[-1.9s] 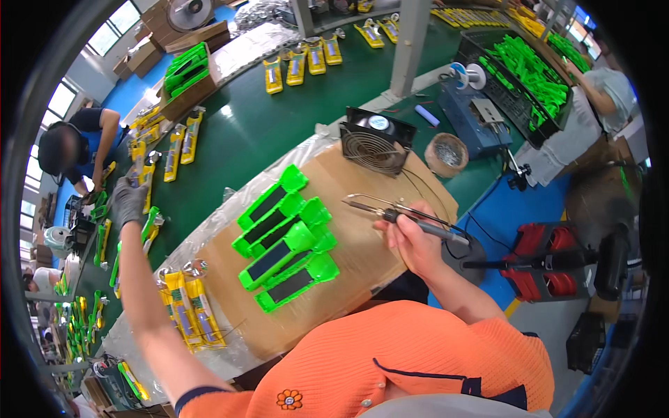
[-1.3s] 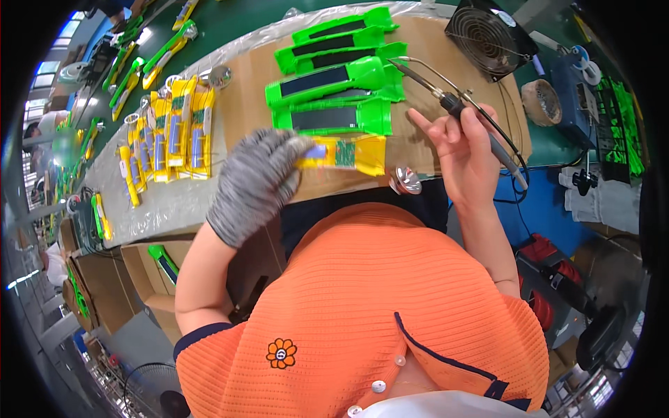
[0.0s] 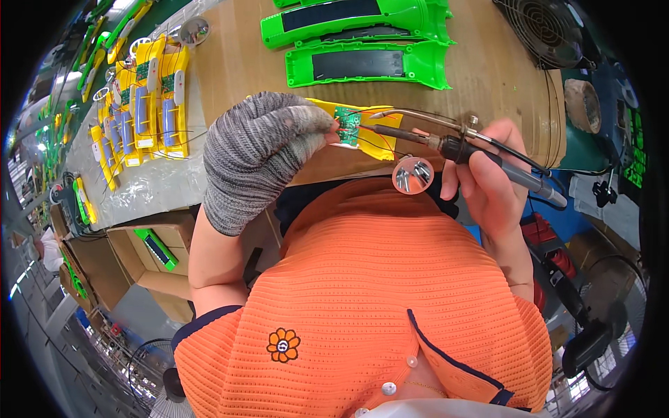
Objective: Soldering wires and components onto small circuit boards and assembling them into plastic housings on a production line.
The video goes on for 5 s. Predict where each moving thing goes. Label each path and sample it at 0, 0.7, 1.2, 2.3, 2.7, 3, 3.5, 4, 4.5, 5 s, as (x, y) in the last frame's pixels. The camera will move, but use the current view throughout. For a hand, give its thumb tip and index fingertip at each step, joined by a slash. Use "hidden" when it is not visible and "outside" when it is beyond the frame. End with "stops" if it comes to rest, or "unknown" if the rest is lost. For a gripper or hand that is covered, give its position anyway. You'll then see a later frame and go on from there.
soldering iron with solder feed tube: (465, 153) (442, 147) (450, 148) (498, 81) (475, 79) (489, 103) (473, 106) (476, 105) (509, 105) (510, 114)
green flashlight half with solar panel: (366, 65) (366, 65) (366, 65) (366, 65) (362, 70) (404, 98) (402, 99) (403, 96) (416, 97) (425, 91)
right hand: (476, 153)/(481, 145) (445, 151)/(457, 144) (459, 150)/(467, 141) (511, 87)/(508, 82) (486, 89)/(490, 79) (499, 102)/(502, 99) (479, 103)/(485, 99) (481, 102)/(487, 99) (520, 107)/(519, 104) (522, 117)/(520, 113)

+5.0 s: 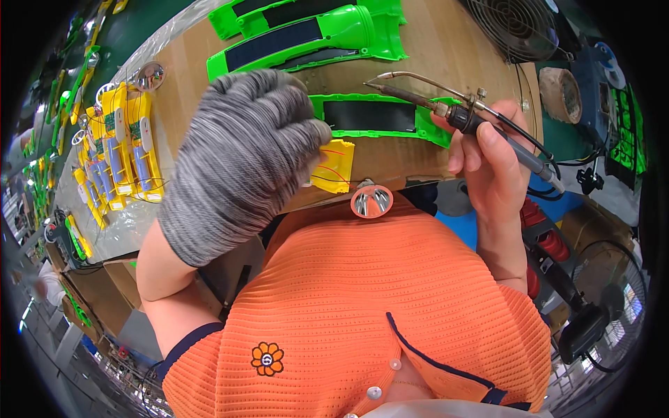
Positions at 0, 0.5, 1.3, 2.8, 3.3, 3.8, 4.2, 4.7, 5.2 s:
soldering iron with solder feed tube: (473, 124) (483, 129) (453, 133) (477, 132) (447, 165) (430, 172) (427, 172) (429, 171) (502, 116)
yellow flashlight half with circuit board and reflector: (319, 165) (319, 165) (319, 165) (319, 165) (308, 133) (313, 133) (315, 133) (315, 134) (302, 138)
green flashlight half with solar panel: (374, 116) (355, 117) (361, 122) (315, 86) (315, 86) (315, 86) (315, 86) (315, 86) (322, 86)
left hand: (306, 149)/(318, 127) (343, 135)/(347, 120) (341, 127)/(343, 117) (218, 186)/(237, 165) (287, 171)/(298, 157) (291, 153)/(299, 138) (293, 152)/(298, 137) (291, 151)/(294, 138) (278, 110)/(286, 85)
right hand: (485, 127)/(483, 122) (501, 133)/(498, 121) (450, 136)/(462, 127) (496, 139)/(492, 136) (458, 167)/(461, 153) (425, 177)/(438, 166) (422, 179)/(435, 167) (426, 177)/(440, 163) (511, 122)/(509, 121)

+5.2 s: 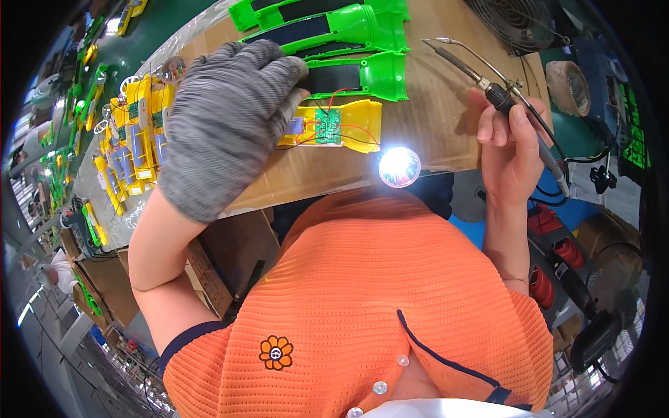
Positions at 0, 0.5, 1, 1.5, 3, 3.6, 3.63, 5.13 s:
soldering iron with solder feed tube: (506, 104) (508, 107) (510, 107) (514, 109) (521, 119) (518, 105) (519, 105) (408, 159)
yellow flashlight half with circuit board and reflector: (314, 125) (320, 144) outside (141, 43) stops
green flashlight half with solar panel: (332, 78) (333, 112) outside (150, 11) stops
green flashlight half with solar panel: (303, 32) (303, 32) (303, 32) (305, 33) (313, 88) stops
yellow flashlight half with circuit board and reflector: hidden (119, 8) (119, 8) (119, 8) (133, 3) (298, 152) (298, 151) (313, 148)
left hand: (291, 99)/(299, 76) (296, 171)/(324, 105) (177, 7)/outside (272, 60)/(277, 25) (144, 9)/(132, 14) (245, 156)/(255, 106) (259, 162)/(267, 116) (295, 155)/(298, 147)
right hand: (515, 110)/(513, 109) (517, 112)/(521, 113) (522, 114)/(521, 115) (525, 115)/(523, 114) (538, 125)/(531, 130) (534, 115)/(529, 109) (535, 115)/(529, 109) (411, 162)/(425, 151)

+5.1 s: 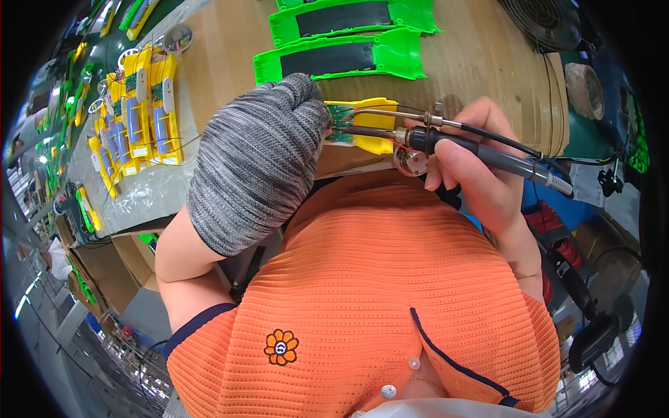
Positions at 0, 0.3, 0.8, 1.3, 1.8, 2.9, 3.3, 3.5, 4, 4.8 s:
soldering iron with solder feed tube: (439, 142) (439, 140) (508, 134) (528, 134) (498, 90) (476, 90) (463, 95) (457, 97) (454, 98) (453, 94)
green flashlight half with solar panel: (337, 60) (337, 60) (337, 60) (337, 60) (337, 61) (391, 88) stops
left hand: (312, 130)/(317, 122) (312, 129)/(315, 120) (312, 128)/(315, 121) (406, 139)/(416, 113) (273, 89)/(272, 72) (340, 80)/(337, 67) (332, 86)/(336, 73) (336, 88)/(340, 75) (337, 85)/(338, 75) (335, 83)/(340, 74)
right hand: (443, 146)/(456, 136) (443, 143)/(455, 132) (518, 136)/(521, 128) (542, 134)/(541, 143) (508, 93)/(509, 91) (485, 89)/(490, 86) (468, 94)/(473, 91) (460, 98)/(468, 94) (456, 101)/(464, 96) (455, 95)/(460, 90)

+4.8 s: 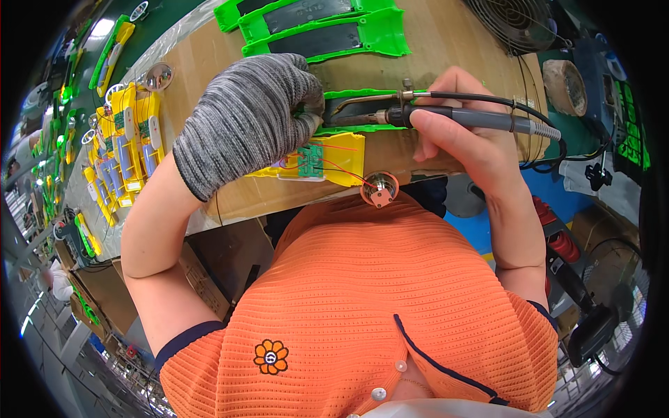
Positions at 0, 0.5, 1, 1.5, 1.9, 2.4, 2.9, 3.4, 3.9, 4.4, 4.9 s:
soldering iron with solder feed tube: (418, 116) (439, 115) (465, 122) (467, 120) (469, 122) (491, 112) (475, 102) (470, 102) (477, 101) (484, 100) (491, 120)
green flashlight half with solar panel: (362, 112) (363, 112) (367, 110) (375, 110) (359, 113) (379, 114) stops
left hand: (306, 114)/(310, 105) (305, 113)/(307, 105) (309, 116)/(305, 105) (326, 149)/(329, 129) (353, 147)/(359, 130) (356, 126)/(356, 116) (361, 125)/(359, 114) (370, 122)/(365, 109) (362, 118)/(358, 107) (362, 118)/(359, 109) (370, 118)/(367, 107)
right hand: (419, 118)/(427, 111) (441, 118)/(449, 112) (472, 126)/(479, 118) (472, 122)/(480, 120) (486, 125)/(482, 122) (496, 109)/(502, 98) (472, 105)/(485, 97) (466, 107)/(480, 94) unknown

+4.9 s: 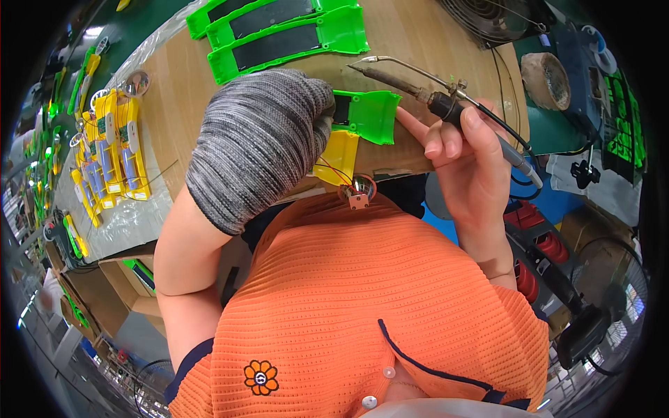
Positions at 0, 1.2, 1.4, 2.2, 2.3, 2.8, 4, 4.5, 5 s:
soldering iron with solder feed tube: (455, 113) (444, 114) (432, 137) (389, 162) (385, 160) (382, 168) (469, 108) (473, 109) (472, 102)
green flashlight half with solar panel: (339, 111) (283, 90) (283, 90) (283, 90) (283, 90) (283, 90) (299, 122) (132, 4) hidden
yellow flashlight half with circuit board and reflector: (329, 159) (329, 159) (276, 135) (288, 134) (287, 134) (285, 135) (294, 151) (132, 17) hidden
left hand: (326, 118)/(324, 106) (178, 175)/(182, 150) (220, 176)/(225, 158) (257, 154)/(263, 140) (256, 154)/(262, 140) (257, 154)/(263, 140) (244, 172)/(270, 117) (125, 33)/(126, 2) unknown
right hand: (474, 113)/(463, 116) (463, 115)/(462, 120) (447, 137)/(444, 131) (394, 161)/(406, 151) (391, 161)/(405, 152) (385, 174)/(402, 160) (480, 112)/(482, 115) (485, 112)/(485, 116) (483, 104)/(486, 106)

